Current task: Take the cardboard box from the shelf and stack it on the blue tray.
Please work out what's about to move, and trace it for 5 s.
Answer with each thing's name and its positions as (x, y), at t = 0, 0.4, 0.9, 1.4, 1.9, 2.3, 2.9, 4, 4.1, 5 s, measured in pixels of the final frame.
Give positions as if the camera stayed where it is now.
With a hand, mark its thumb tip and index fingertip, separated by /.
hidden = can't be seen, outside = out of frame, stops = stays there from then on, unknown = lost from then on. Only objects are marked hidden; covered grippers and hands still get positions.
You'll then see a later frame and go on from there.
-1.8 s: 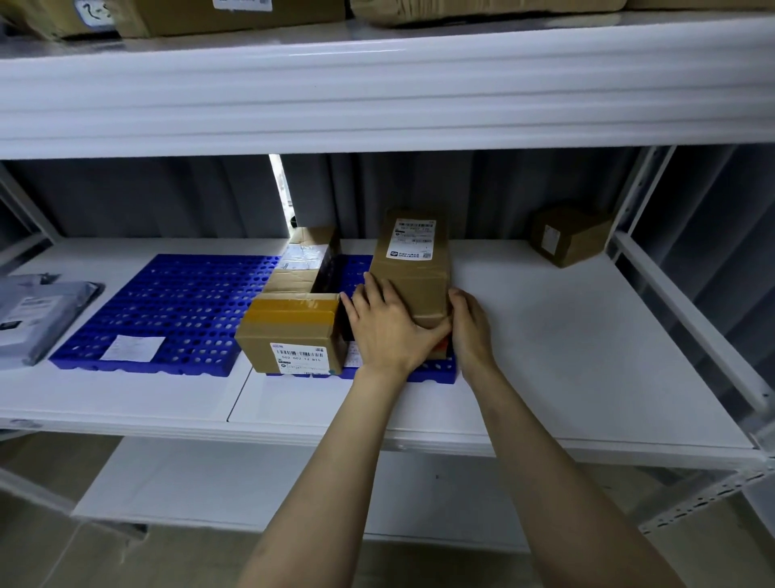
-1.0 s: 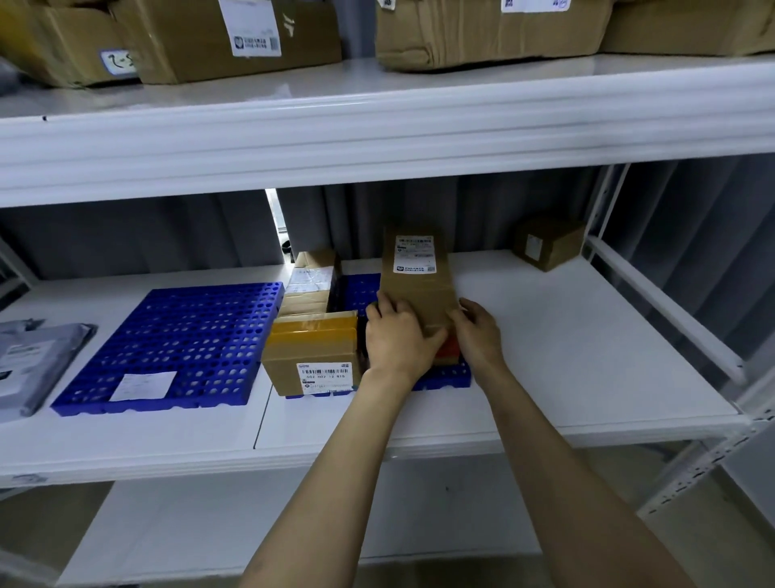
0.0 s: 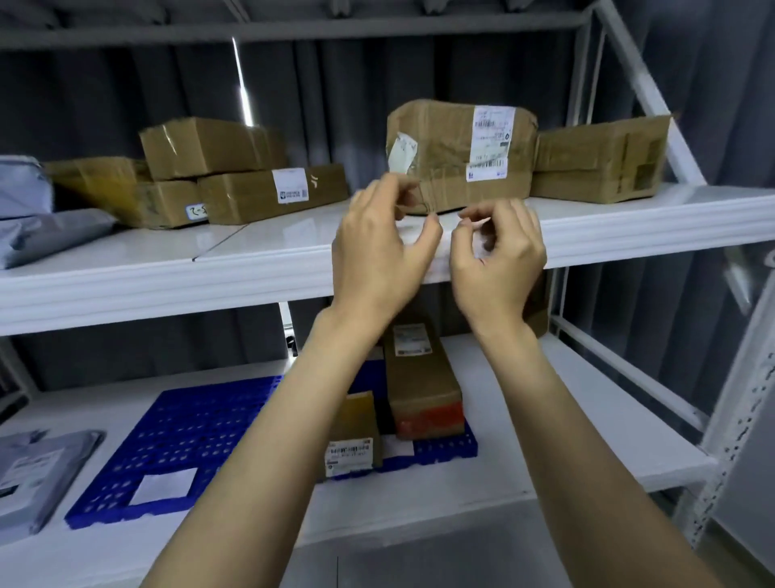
crumpled wide cardboard box with white label: (461, 155) (460, 157) (437, 146) (397, 153) (388, 337) (360, 382) (345, 367) (339, 327) (344, 325) (359, 335)
left hand: (431, 213)/(417, 190) (455, 153)/(382, 112) (420, 149)/(367, 144) (310, 170)/(297, 160) (295, 371)/(287, 329) (286, 389)/(286, 381) (327, 374)/(315, 385) (355, 322)/(314, 317) (362, 324)/(322, 314) (379, 332)/(344, 329)
right hand: (470, 220)/(466, 221) (454, 173)/(460, 163) (464, 169)/(487, 147) (509, 177)/(528, 168) (484, 356)/(478, 328) (423, 382)/(428, 353) (393, 370)/(399, 376) (424, 354)/(421, 349) (421, 354)/(417, 350) (417, 362)/(413, 352)

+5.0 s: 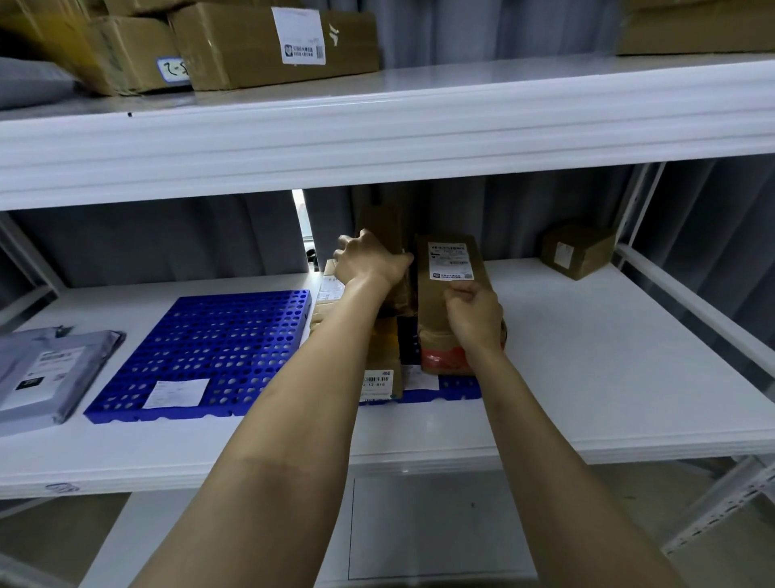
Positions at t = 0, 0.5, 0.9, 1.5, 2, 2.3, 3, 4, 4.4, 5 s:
long cardboard box with red tape: (455, 298) (457, 300) (457, 299) (454, 297) (451, 296) (449, 295) (454, 296) (424, 327) stops
crumpled wide cardboard box with white label: (385, 252) (396, 271) (395, 272) (380, 276) stops
left hand: (409, 250)/(368, 244) (421, 279)/(378, 269) (420, 281)/(385, 272) (404, 309)/(372, 280) (388, 301)/(357, 274) (334, 298)/(306, 291) (332, 313)/(319, 310) (363, 379)/(354, 311) (345, 347)/(346, 285) (118, 40)/outside
right hand: (454, 290)/(450, 277) (454, 291)/(448, 283) (448, 290)/(449, 277) (412, 324)/(476, 285) (414, 324)/(474, 283) (405, 306)/(452, 275) (382, 311)/(409, 280) (406, 311)/(419, 286) (353, 283)/(347, 270) (170, 6)/outside

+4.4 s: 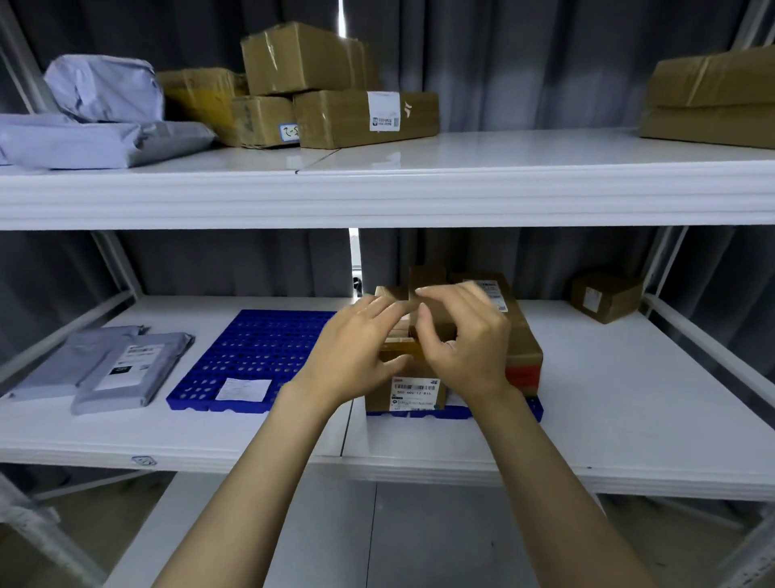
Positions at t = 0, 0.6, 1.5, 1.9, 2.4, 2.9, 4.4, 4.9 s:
cardboard box marked 5-1: (309, 61) (309, 61) (310, 48) (321, 24) (376, 32) (364, 58) (438, 355) (455, 353)
left hand: (409, 352)/(414, 303) (304, 130)/(294, 101) (288, 89)/(301, 7) (321, 72)/outside (340, 119)/(288, 13) (260, 32)/(308, 56) (446, 334)/(417, 330) (431, 326)/(421, 331)
right hand: (425, 300)/(420, 290) (342, 114)/(342, 97) (344, 67)/(352, 37) (340, 35)/(370, 26) outside/(427, 48) (445, 24)/(415, 36) (429, 400)/(501, 330) (492, 369)/(475, 362)

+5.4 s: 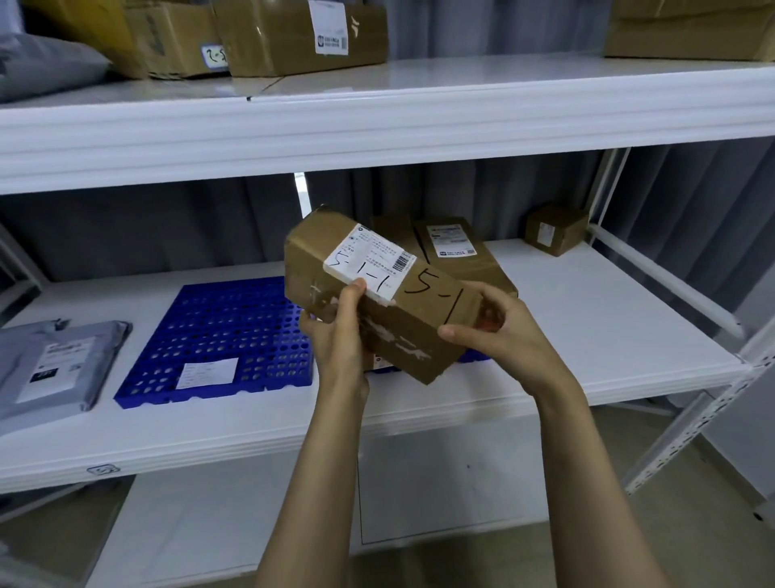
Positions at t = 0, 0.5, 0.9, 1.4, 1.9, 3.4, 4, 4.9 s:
cardboard box marked 5-1: (381, 295) (403, 290) (412, 285) (443, 271) (475, 227) (460, 234) stops
printed cardboard box with label marked 3-1: (690, 29) (690, 29) (690, 29) (690, 29) (690, 29) (690, 29) (690, 29) outside
left hand: (360, 284)/(322, 296) (340, 287)/(312, 282) (377, 307)/(327, 281) (485, 336)/(396, 279) (482, 268)/(453, 245) (530, 255)/(521, 235) outside outside
right hand: (439, 324)/(446, 283) (453, 341)/(468, 269) (474, 305)/(501, 242) (481, 265)/(471, 264) (509, 214)/(505, 229) (588, 225)/(570, 224) outside outside

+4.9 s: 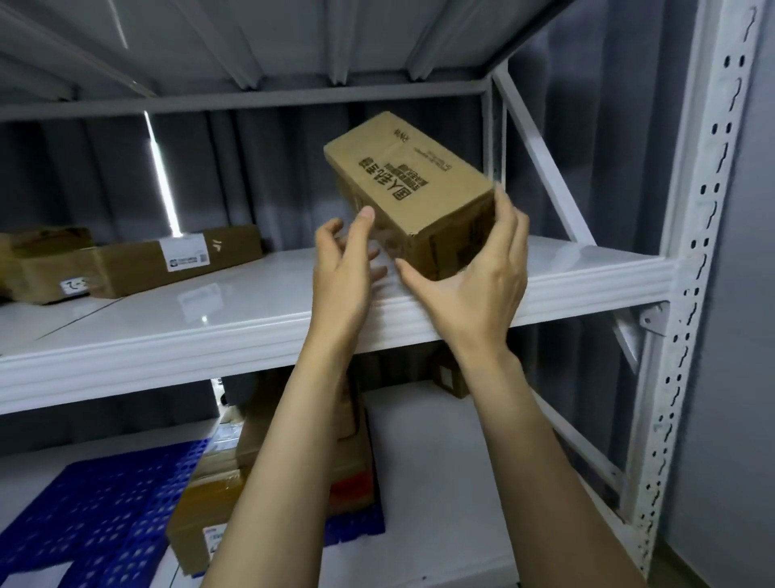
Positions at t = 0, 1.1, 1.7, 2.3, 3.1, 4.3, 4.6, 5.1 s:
printed cardboard box with label marked 3-1: (412, 196) (122, 454) (94, 565) (127, 549) (172, 488) (170, 443) (193, 429) (207, 422)
left hand: (367, 208)/(364, 213) outside/(47, 521) outside outside/(100, 571) (120, 523)/(142, 515) (128, 455)/(148, 457) (152, 431)/(173, 441) (173, 420)/(198, 425)
right hand: (400, 253)/(497, 187) (120, 534)/(163, 460) outside/(96, 565) outside/(154, 543) (190, 501)/(200, 475) (191, 461)/(191, 455) (227, 449)/(228, 437) (238, 449)/(241, 436)

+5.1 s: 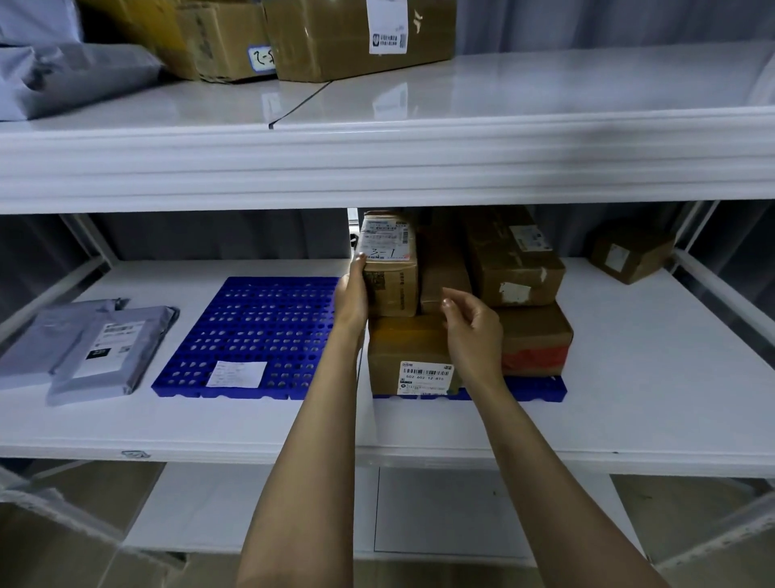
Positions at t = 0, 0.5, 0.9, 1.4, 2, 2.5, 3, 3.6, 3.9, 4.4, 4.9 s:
printed cardboard box with label marked 3-1: (389, 262) (394, 259) (389, 259) (389, 258) (375, 272) stops
long narrow cardboard box with white label: (361, 36) (361, 36) (361, 36) (361, 36) (361, 36) (361, 36) (361, 36) (356, 40) (359, 43) (363, 45) (369, 1)
left hand: (364, 253)/(383, 264) (372, 248)/(386, 257) (363, 261)/(366, 275) (369, 270)/(355, 277) (372, 325)/(344, 294) (112, 159)/(113, 107) outside (340, 9)/outside (345, 15)/outside outside outside
right hand: (446, 298)/(443, 284) (450, 299)/(447, 287) (450, 309)/(450, 290) (454, 318)/(453, 295) (404, 335)/(404, 303) (204, 130)/(200, 58) outside (357, 9)/outside (361, 6)/outside outside outside

